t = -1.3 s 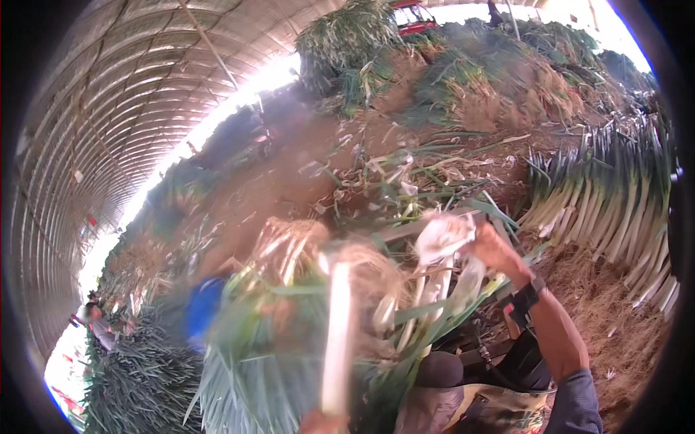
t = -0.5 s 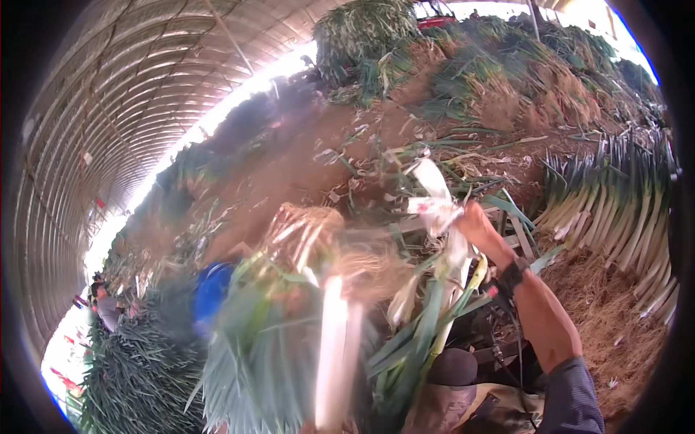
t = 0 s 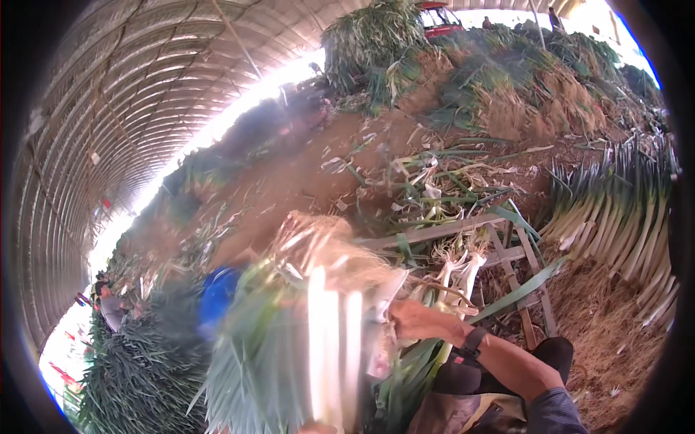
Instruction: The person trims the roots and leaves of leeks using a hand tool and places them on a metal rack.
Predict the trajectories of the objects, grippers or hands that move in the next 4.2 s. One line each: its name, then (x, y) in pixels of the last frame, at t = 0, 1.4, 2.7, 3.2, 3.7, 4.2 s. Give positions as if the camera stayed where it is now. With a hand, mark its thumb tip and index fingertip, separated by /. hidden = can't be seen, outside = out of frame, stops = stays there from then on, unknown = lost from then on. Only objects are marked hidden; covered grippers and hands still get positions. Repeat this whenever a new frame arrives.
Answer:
bunch of peeled leeks: (335, 391) (378, 388) (257, 314) (278, 273) (180, 272) (231, 267)
handful of leek skins and leaves: (389, 353) (408, 276) stops
left hand: (346, 406)/(353, 399) (384, 409)/(367, 406) (267, 303)/(275, 299) (281, 245)/(275, 253) (168, 217)/(171, 230) (225, 206)/(221, 215)
right hand: (394, 327)/(398, 325) (394, 316)/(403, 299) (439, 385)/(438, 372) (365, 423)/(359, 421) (360, 400)/(340, 385) outside

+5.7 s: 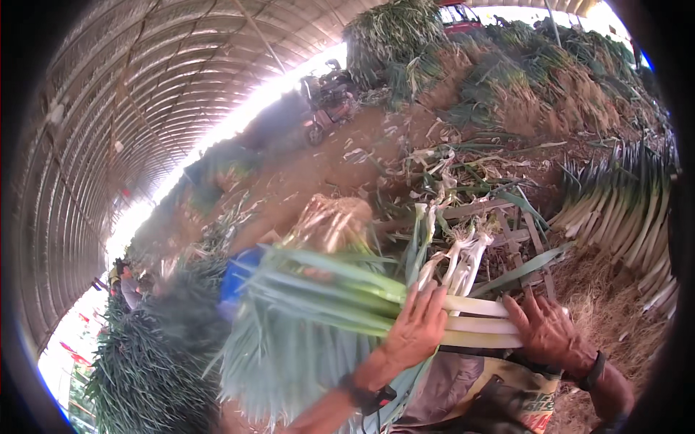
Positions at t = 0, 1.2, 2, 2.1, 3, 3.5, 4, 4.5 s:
bunch of peeled leeks: (410, 315) (431, 316) (412, 314) (408, 320) hidden hidden hidden hidden
left hand: (439, 323)/(437, 314) (358, 300)/(350, 292) (288, 318)/(291, 310) (297, 322)/(301, 314) (587, 313)/(595, 260) (534, 303)/(532, 282) (417, 309)/(416, 296) (428, 320)/(425, 311)
right hand: (516, 345)/(512, 302) (508, 402)/(500, 385) (484, 413)/(482, 383) (479, 411)/(477, 378) unknown

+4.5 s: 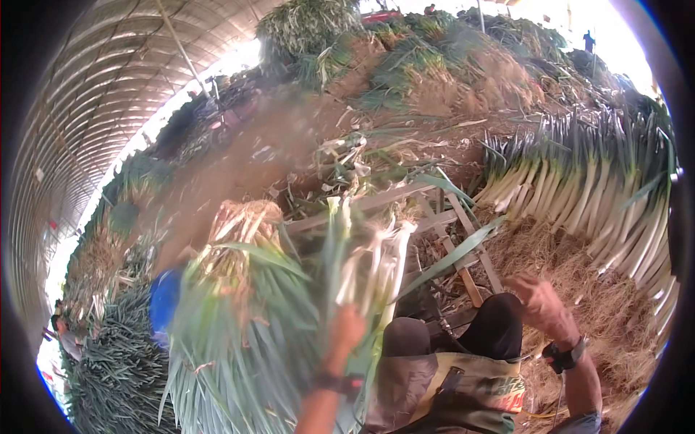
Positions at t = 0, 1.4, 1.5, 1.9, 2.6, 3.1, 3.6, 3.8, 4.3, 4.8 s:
bunch of peeled leeks: (375, 304) (362, 302) (359, 298) (351, 295) (355, 310) (334, 322) (326, 332) (322, 339) (317, 381) (286, 385)
handful of leek skins and leaves: hidden hidden hidden hidden hidden (364, 296) (359, 308) (358, 300) (404, 240) (338, 253)
left hand: (362, 318)/(357, 310) (348, 303)/(347, 304) (343, 306)/(341, 305) (346, 307)/(346, 300) (377, 317)/(356, 307) (344, 342)/(348, 331) (336, 366)/(340, 344) (337, 375)/(339, 356) (337, 363)/(330, 346) (309, 386)/(305, 374)
right hand: (510, 298)/(508, 283) (393, 282)/(405, 284) (388, 274)/(395, 283) (365, 263)/(371, 282) (357, 280)/(366, 285) (348, 277)/(359, 216) (348, 294)/(342, 272) (353, 267)/(348, 259) (410, 190)/(415, 193) (336, 200)/(344, 197)

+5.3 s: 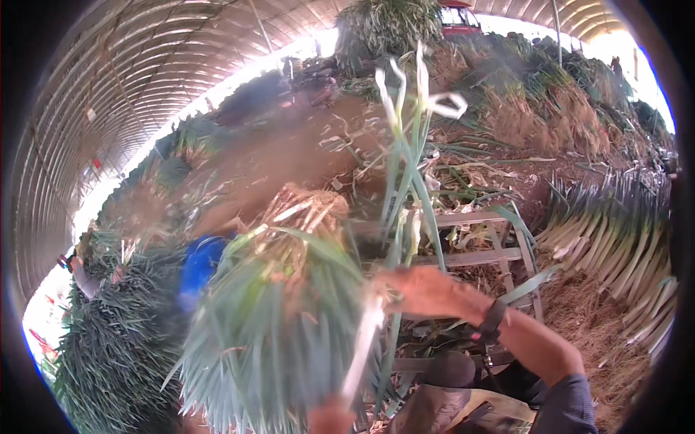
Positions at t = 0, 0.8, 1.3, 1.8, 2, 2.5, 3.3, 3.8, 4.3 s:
bunch of peeled leeks: (353, 380) (363, 384) (392, 382) (375, 374) (370, 364) (455, 387) (631, 185) hidden hidden
handful of leek skins and leaves: (407, 152) (426, 182) stops
left hand: (349, 403)/(339, 390) (354, 402)/(343, 391) (380, 388)/(370, 384) (366, 394)/(368, 393) (357, 381)/(364, 380) (413, 398)/(428, 371) (314, 332)/(306, 323) (385, 346)/(370, 327) (385, 342)/(370, 328)
right hand: (387, 307)/(388, 285) (459, 277)/(445, 259) (449, 277)/(453, 273) (509, 269)/(501, 239) (472, 302)/(452, 274) (460, 309)/(460, 302) (662, 225)/(670, 217) unknown

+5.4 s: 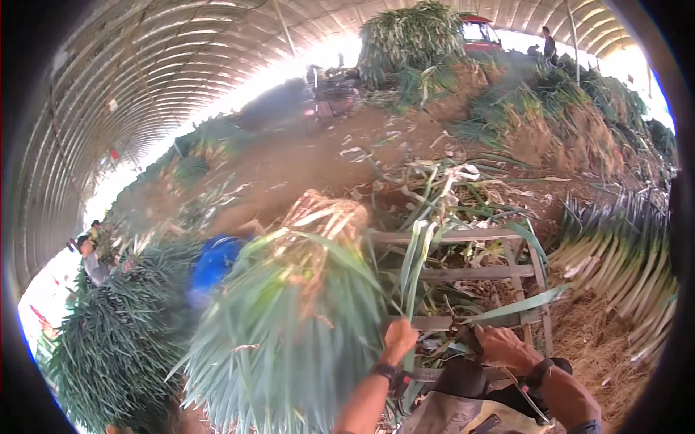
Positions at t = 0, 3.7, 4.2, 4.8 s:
bunch of unpeeled leeks: hidden (314, 268) (325, 276) (350, 291)
left hand: (412, 329)/(402, 314) (310, 255)/(286, 254) (338, 275)/(309, 269) (356, 295)/(336, 269)

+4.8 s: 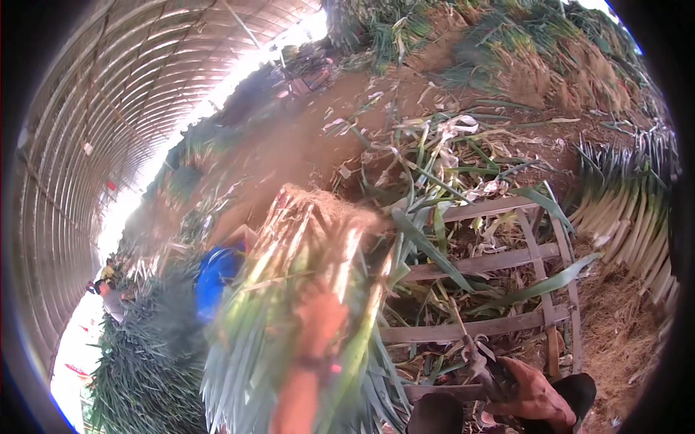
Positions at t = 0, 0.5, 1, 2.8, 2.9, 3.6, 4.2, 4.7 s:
black hand tool with metal nozzle: (486, 369) (495, 368) (492, 366) (498, 361) (499, 361) (508, 360) (505, 365) (506, 367)
bunch of unpeeled leeks: (337, 304) (338, 323) (323, 308) (430, 342) (431, 342) (400, 345) (398, 345) (410, 346)
left hand: (345, 307)/(316, 282) (371, 333)/(362, 314) (347, 316)/(310, 288) (412, 343)/(418, 346) (409, 343)/(417, 345) (381, 348)/(366, 335) (435, 370)/(422, 360) (450, 366)/(438, 351)
right hand: (487, 415)/(502, 365) (495, 414)/(501, 366) (494, 407)/(504, 362) (497, 396)/(515, 362) (497, 396)/(516, 362) (503, 395)/(522, 360) (502, 400)/(519, 367) (506, 401)/(522, 375)

